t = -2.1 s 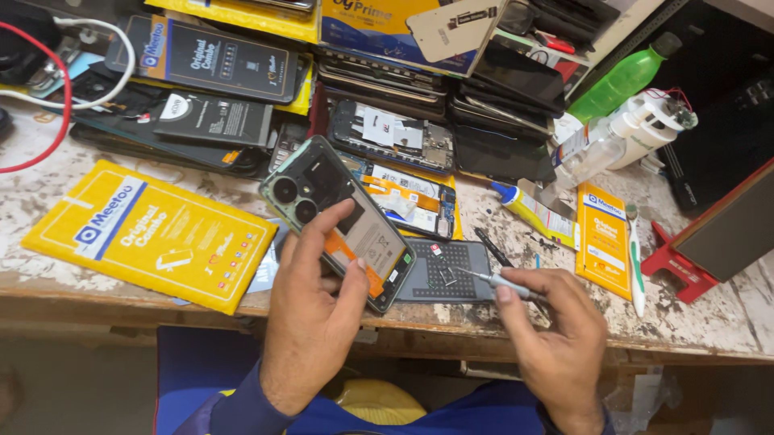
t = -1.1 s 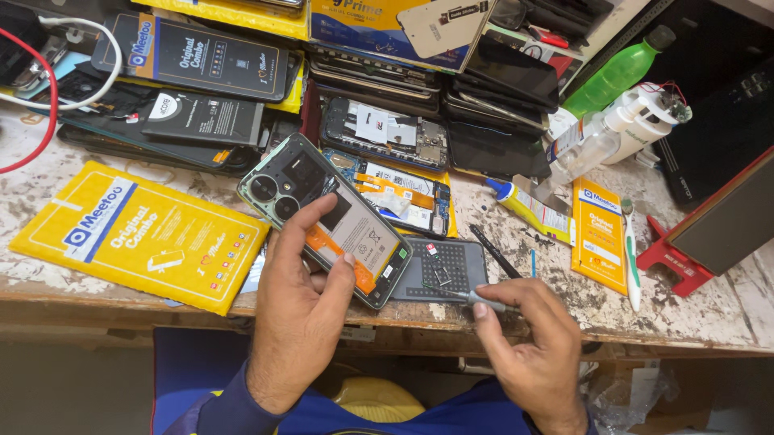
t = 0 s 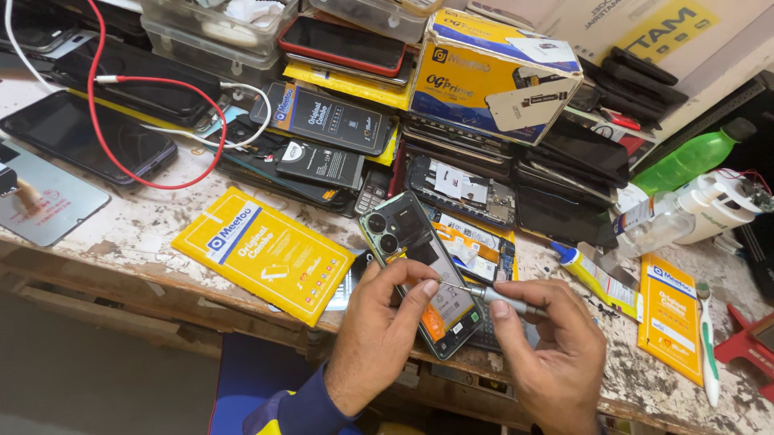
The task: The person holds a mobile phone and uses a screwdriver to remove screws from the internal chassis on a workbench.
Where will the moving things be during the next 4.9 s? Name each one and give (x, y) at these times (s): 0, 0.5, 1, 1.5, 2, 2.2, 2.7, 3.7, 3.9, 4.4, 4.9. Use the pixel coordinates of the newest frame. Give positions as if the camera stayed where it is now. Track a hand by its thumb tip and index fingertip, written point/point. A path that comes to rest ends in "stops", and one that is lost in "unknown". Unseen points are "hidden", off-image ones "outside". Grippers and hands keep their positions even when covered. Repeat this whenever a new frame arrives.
green smartphone with exposed internals: (421, 273) (411, 264) (392, 257) (391, 256) (391, 257) (392, 257) (393, 259) (402, 263) (402, 265) (403, 267) (406, 272)
small silver precision screwdriver: (501, 300) (536, 304) (521, 333) (518, 346) (525, 351) (526, 350) (522, 353) (495, 295) (473, 290) (476, 289) (454, 255)
left hand: (432, 285)/(432, 281) (419, 276)/(418, 272) (405, 272)/(403, 266) (402, 272)/(402, 266) (403, 273)/(402, 267) (402, 273)/(403, 267) (405, 272)/(403, 268) (408, 283)/(413, 277) (408, 284)/(413, 278) (410, 286)/(416, 277) (412, 290)/(418, 284)
right hand: (500, 305)/(503, 288) (533, 315)/(535, 299) (515, 338)/(519, 323) (513, 361)/(482, 316) (514, 367)/(488, 304) (514, 363)/(500, 319) (511, 369)/(479, 317) (499, 309)/(503, 287) (480, 304)/(483, 286) (482, 304)/(485, 284) (462, 271)/(464, 253)

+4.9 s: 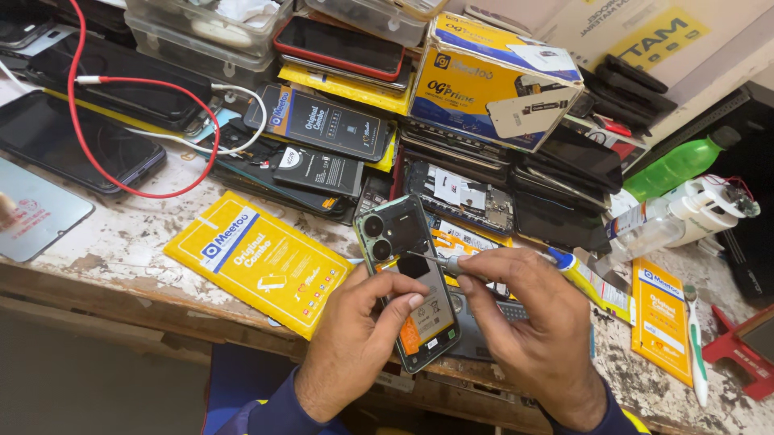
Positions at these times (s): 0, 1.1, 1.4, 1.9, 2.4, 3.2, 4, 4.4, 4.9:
small silver precision screwdriver: (460, 265) (450, 259) (447, 260) (434, 247) (437, 248) (439, 244) (481, 309) stops
right hand: (467, 281)/(471, 262) (455, 276)/(454, 258) (451, 277)/(449, 258) (436, 254)/(452, 236) (436, 260)/(454, 238) (443, 262)/(462, 240) (485, 323)/(493, 298) stops

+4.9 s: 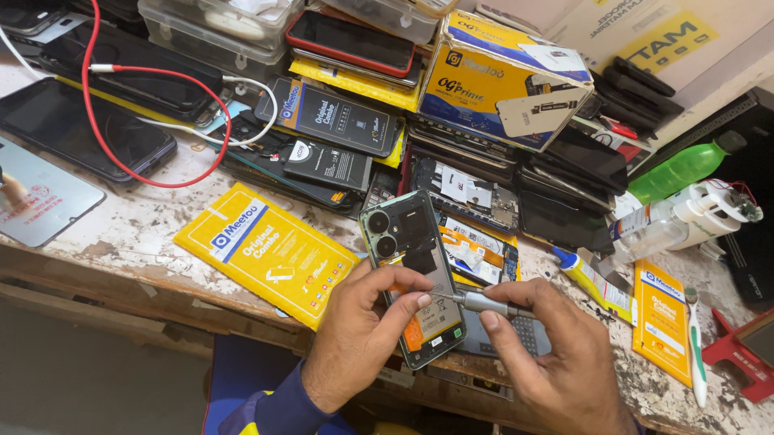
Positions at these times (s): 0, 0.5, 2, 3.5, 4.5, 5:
small silver precision screwdriver: (486, 303) (481, 288) (423, 266) (412, 263) (477, 250) (506, 244)
left hand: (423, 299)/(425, 286) (421, 301)/(425, 270) (412, 301)/(422, 278) (416, 299)/(418, 279) (414, 298)/(414, 276) (415, 294)/(420, 267)
right hand: (490, 316)/(496, 295) (485, 300)/(494, 277) (435, 284)/(447, 260) (425, 284)/(425, 252) (412, 280)/(390, 234) (501, 271)/(510, 234)

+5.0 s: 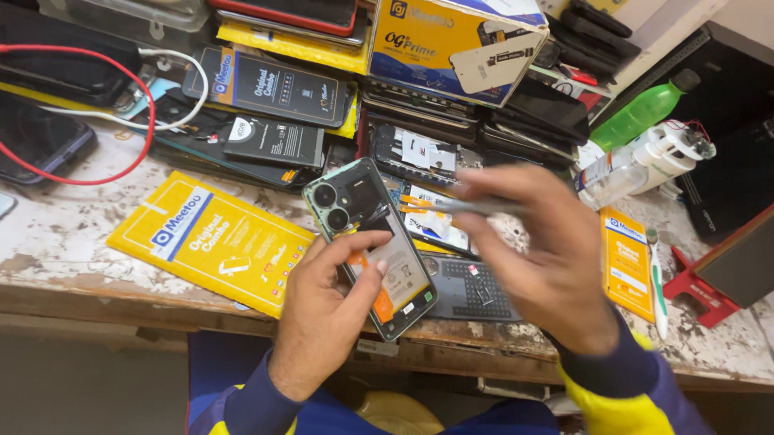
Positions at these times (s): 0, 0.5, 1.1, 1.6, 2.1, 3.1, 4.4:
small silver precision screwdriver: (466, 207) (516, 305) (506, 301) (504, 308) (481, 310) (477, 312) (464, 302)
right hand: (464, 235)/(468, 196) (506, 306)/(520, 290) (494, 303)/(510, 282) (495, 314)/(513, 292) (469, 317)/(484, 297) (466, 318)/(479, 299) (455, 316)/(458, 289)

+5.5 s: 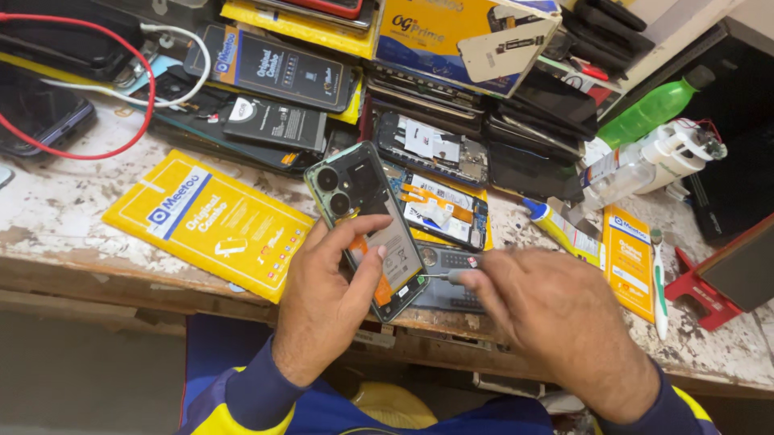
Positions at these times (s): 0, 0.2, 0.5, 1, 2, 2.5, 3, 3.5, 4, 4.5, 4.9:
green smartphone with exposed internals: (366, 231) (366, 234) (367, 233) (366, 233) (367, 234) (366, 231) (367, 232) (366, 235) (370, 239) (372, 241) (379, 250)
small silver precision screwdriver: (460, 277) (459, 276) (454, 279) (454, 278) (458, 279) (510, 264) (511, 285) (458, 253) (445, 259) (446, 262) (464, 223)
left hand: (378, 253)/(382, 224) (378, 252)/(383, 224) (379, 253)/(384, 224) (379, 253)/(384, 223) (379, 253)/(384, 223) (374, 251)/(379, 221) (380, 249)/(383, 219) (380, 249)/(383, 232) (383, 252)/(383, 243) (383, 253)/(385, 242) (380, 260)/(390, 233)
right hand: (469, 297)/(478, 265) (464, 289)/(472, 264) (460, 299)/(453, 264) (461, 298)/(454, 273) (462, 289)/(462, 261) (501, 283)/(505, 271) (511, 293)/(519, 280) (466, 270)/(478, 257) (455, 278)/(465, 263) (454, 280)/(463, 268) (473, 242)/(486, 229)

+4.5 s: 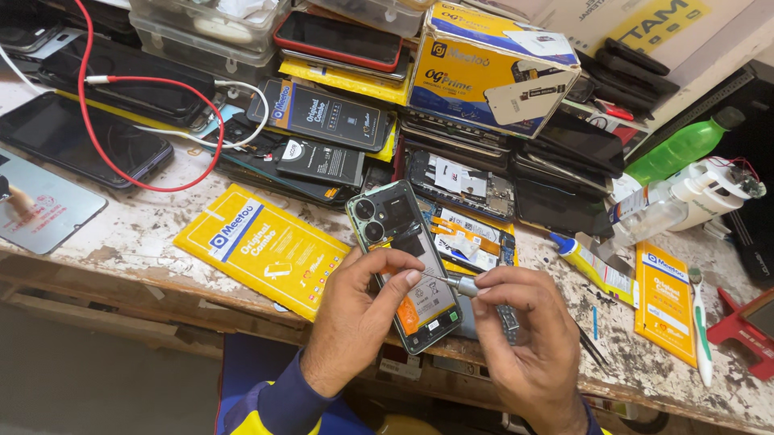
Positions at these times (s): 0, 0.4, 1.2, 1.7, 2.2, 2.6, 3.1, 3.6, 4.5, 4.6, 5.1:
small silver precision screwdriver: (472, 288) (489, 252) (471, 244) (463, 231) (467, 238) (464, 236) (463, 228) (457, 227) (533, 271) (546, 304) (546, 318)
right hand: (479, 305)/(488, 293) (497, 269)/(508, 257) (479, 256)/(487, 239) (476, 245)/(468, 220) (470, 246)/(468, 220) (469, 243)/(465, 214) (469, 236)/(458, 208) (463, 236)/(461, 208) (526, 278)/(542, 258) (539, 305)/(557, 286) (540, 325)/(558, 307)

